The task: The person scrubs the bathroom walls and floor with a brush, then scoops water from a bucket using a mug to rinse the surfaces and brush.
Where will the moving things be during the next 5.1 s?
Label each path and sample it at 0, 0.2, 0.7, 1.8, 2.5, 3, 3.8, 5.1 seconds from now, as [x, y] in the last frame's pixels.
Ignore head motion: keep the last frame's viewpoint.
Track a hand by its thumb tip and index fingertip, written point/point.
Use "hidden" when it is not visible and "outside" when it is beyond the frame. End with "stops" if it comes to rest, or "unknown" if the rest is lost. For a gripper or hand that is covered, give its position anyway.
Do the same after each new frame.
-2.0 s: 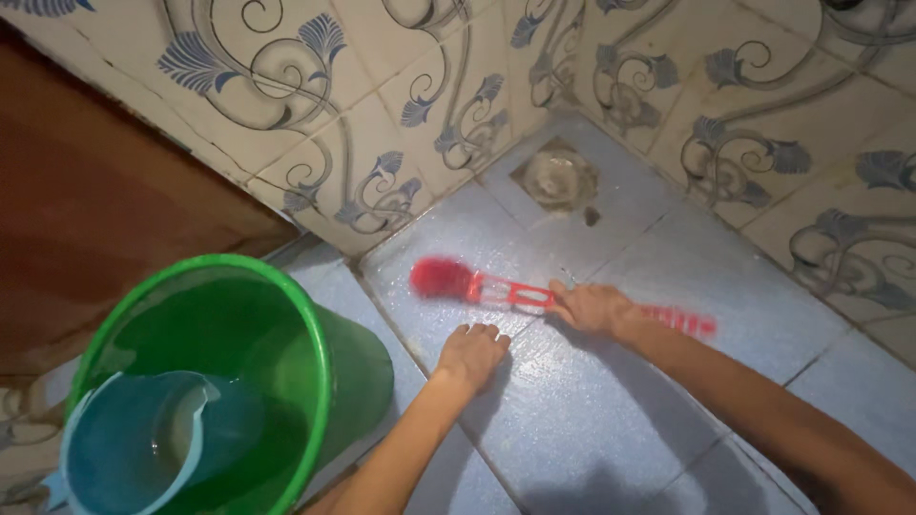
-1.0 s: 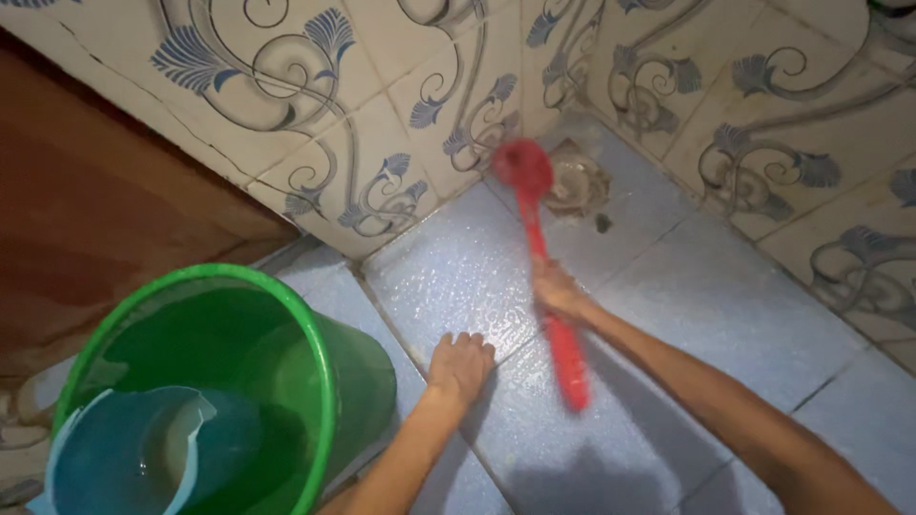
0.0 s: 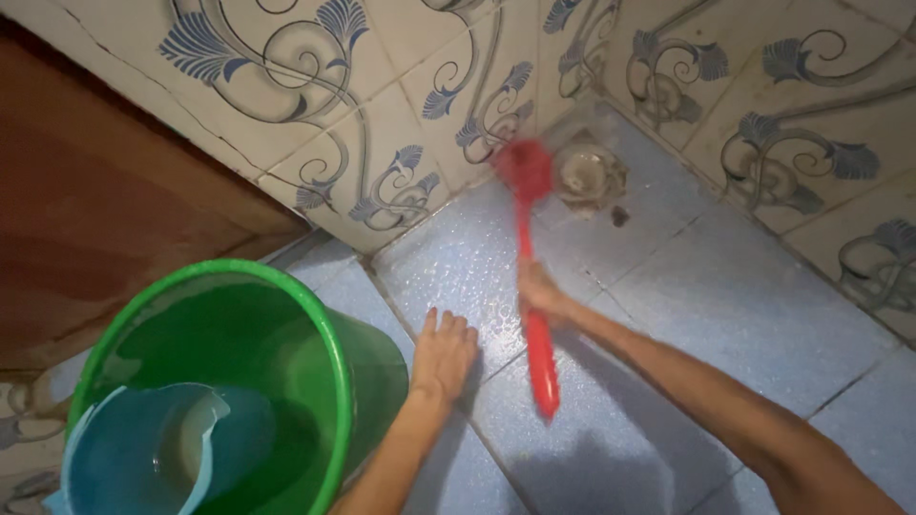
red long-handled scrub brush: [528, 265] [504, 304] [525, 300] [459, 317] [487, 344] [544, 300] [601, 355] [606, 498]
left hand: [465, 346]/[464, 333] [445, 356]/[448, 340] [450, 360]/[453, 346] [450, 367]/[459, 346] [439, 361]/[439, 345] [497, 349]/[500, 338] [526, 370]/[530, 351] [525, 372]/[530, 343]
right hand: [520, 269]/[519, 280] [500, 306]/[508, 321] [520, 305]/[535, 304] [456, 332]/[465, 320] [485, 352]/[501, 344] [538, 300]/[561, 299] [606, 383]/[621, 374] outside/[624, 497]

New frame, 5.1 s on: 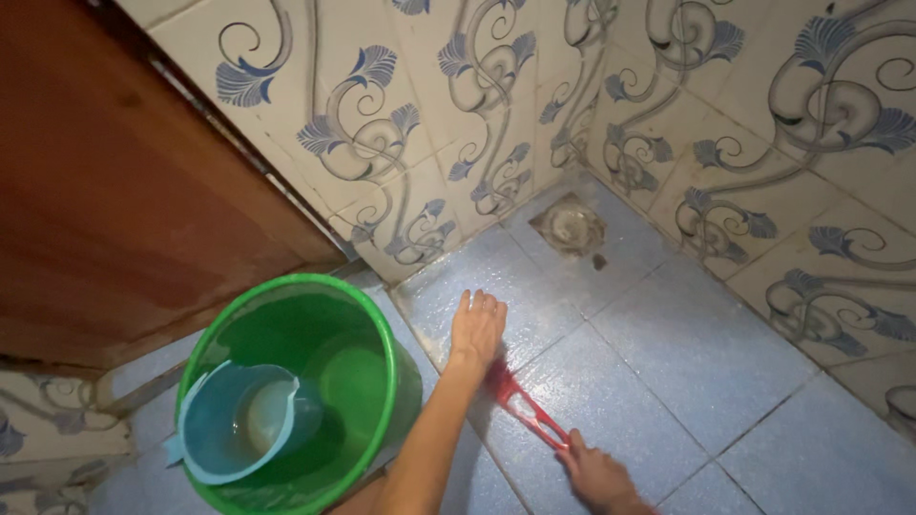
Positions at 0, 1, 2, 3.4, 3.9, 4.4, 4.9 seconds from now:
red long-handled scrub brush: [558, 441] [470, 266] [427, 217] [435, 232] [440, 250] [430, 201] [430, 185]
light blue plastic mug: [246, 421] [246, 421] [243, 317] [236, 177] [237, 207] [260, 336] [346, 353]
left hand: [491, 328]/[495, 306] [439, 318]/[436, 280] [315, 351]/[311, 326] [402, 134]/[405, 133] [378, 173]/[382, 155] [310, 281]/[299, 275] [372, 340]/[364, 324]
right hand: [561, 452]/[573, 441] [465, 257]/[462, 263] [411, 191]/[423, 194] [384, 130]/[377, 133] [388, 183]/[386, 193] [399, 184]/[420, 186] [404, 180]/[419, 176]

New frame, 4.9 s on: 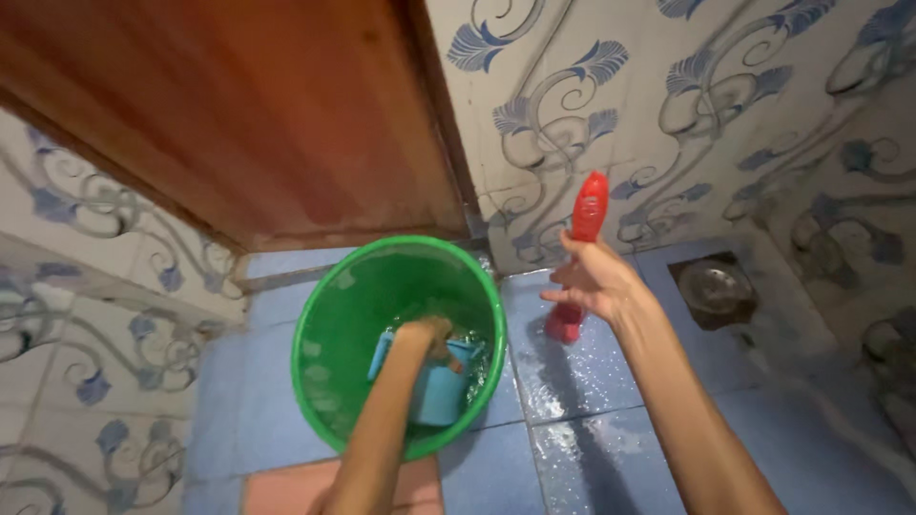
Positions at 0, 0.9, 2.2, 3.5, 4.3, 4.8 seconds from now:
red long-handled scrub brush: [582, 246] [585, 252] outside [590, 264] [556, 249] [638, 252]
light blue plastic mug: [434, 381] [426, 381] outside [467, 365] [449, 349] [593, 437]
left hand: [455, 371]/[449, 347] [439, 381]/[422, 364] outside [482, 350]/[477, 340] [455, 317]/[444, 312] [607, 393]/[597, 372]
right hand: [562, 234]/[571, 230] [568, 234]/[578, 231] outside [557, 252]/[582, 244] [524, 234]/[534, 233] [603, 246]/[602, 261]

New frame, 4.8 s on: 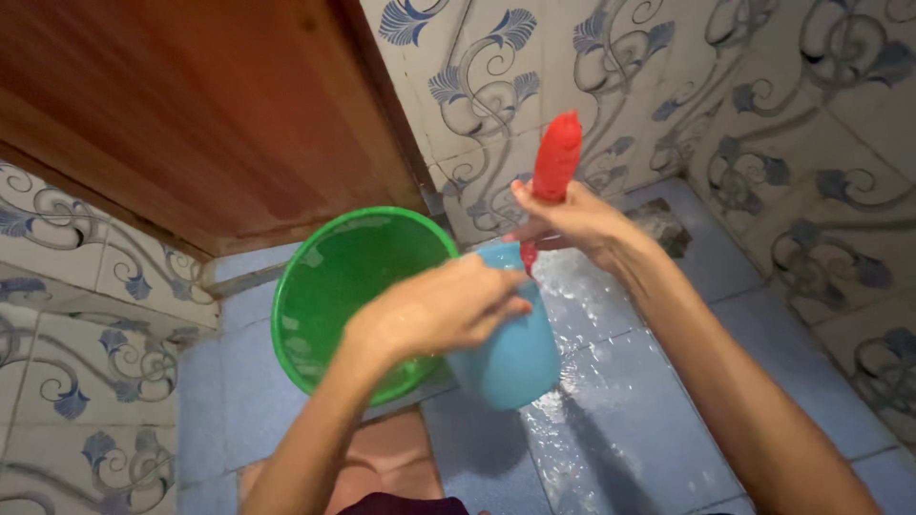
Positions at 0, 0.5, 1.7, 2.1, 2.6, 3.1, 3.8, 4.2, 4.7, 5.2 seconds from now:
red long-handled scrub brush: [548, 193] [538, 248] [860, 432] outside outside [754, 485] [734, 490] outside outside outside
light blue plastic mug: [504, 338] [508, 367] outside outside [891, 505] [839, 392] [766, 375] outside outside outside
left hand: [522, 308]/[516, 296] [536, 374]/[549, 363] outside outside outside [854, 434]/[853, 449] [762, 435]/[748, 442] outside outside outside
right hand: [515, 190]/[521, 208] [521, 233]/[528, 242] outside outside outside outside [858, 444]/[870, 437] outside outside outside

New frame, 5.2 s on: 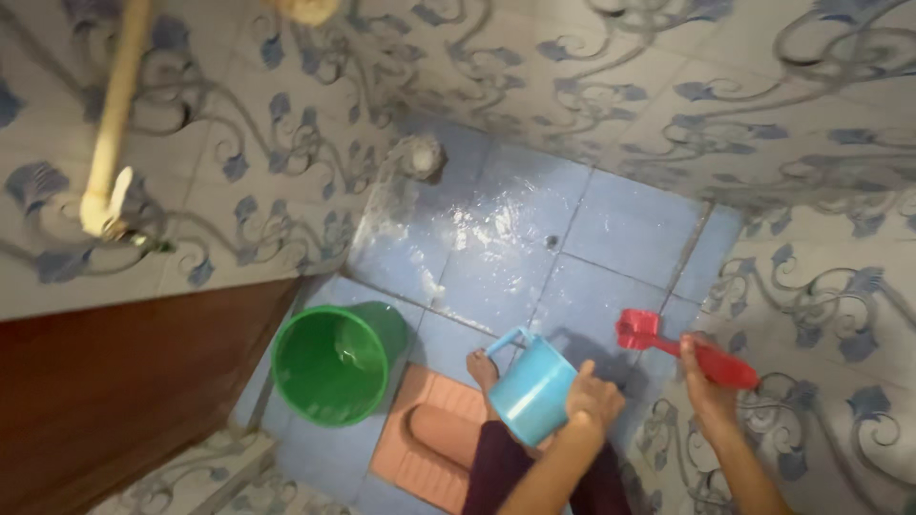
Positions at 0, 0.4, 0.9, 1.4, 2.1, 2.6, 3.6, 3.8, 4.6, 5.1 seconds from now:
red long-handled scrub brush: [684, 352] [527, 351] [399, 289] [355, 272] [327, 273] [337, 285] stops
light blue plastic mug: [535, 389] [396, 375] [324, 346] [294, 359] [294, 372] [355, 368] [374, 328] [384, 321] [411, 318] [488, 346]
green plastic bucket: [338, 362] [338, 362] [338, 362] [338, 362] [338, 362] [338, 362] [382, 380] [399, 369] [429, 349] [465, 329]
left hand: [608, 408]/[613, 410] [443, 398]/[445, 395] [355, 370]/[359, 371] [324, 385]/[334, 375] [327, 401]/[337, 388] [348, 392]/[357, 383] [308, 385]/[318, 377] [321, 380]/[318, 382] [370, 356]/[363, 357] [403, 351]/[398, 355]
right hand: [685, 346]/[688, 343] [503, 363]/[510, 353] [360, 302]/[360, 295] [318, 290]/[318, 278] [292, 298]/[290, 281] [315, 336]/[312, 326] [378, 326]/[410, 319] [387, 326]/[403, 342] [403, 337]/[404, 327] [496, 378]/[509, 374]

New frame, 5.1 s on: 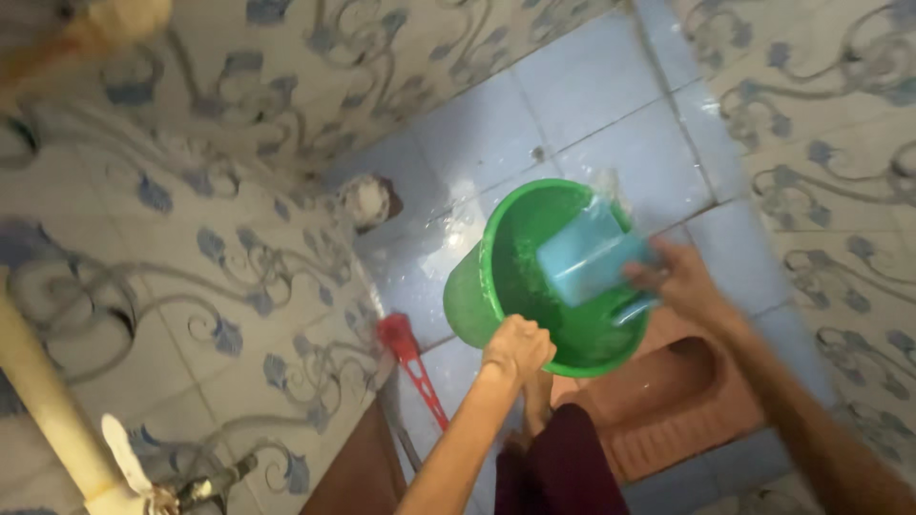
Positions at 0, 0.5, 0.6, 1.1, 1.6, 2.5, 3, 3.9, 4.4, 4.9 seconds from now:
light blue plastic mug: [590, 257] [865, 160] [853, 171] [596, 296] [633, 228] [756, 2] [655, 188] [609, 341] [667, 326] [592, 314]
green plastic bucket: [550, 280] [569, 291] [567, 301] [531, 334] [578, 373] [531, 279] [551, 259] [631, 354] [766, 369] [687, 358]
left hand: [532, 350]/[532, 358] [544, 367]/[543, 374] [538, 376]/[538, 383] [518, 402]/[519, 407] [582, 470]/[579, 474] [512, 344]/[517, 349] [527, 337]/[533, 342] [522, 388]/[516, 361] [512, 380]/[508, 356] [527, 374]/[531, 330]
right hand: [632, 269]/[636, 256] outside outside [617, 330]/[609, 308] [564, 364]/[565, 350] outside [659, 249]/[655, 227] [630, 372]/[625, 369] [646, 368]/[644, 365] [566, 369]/[568, 364]

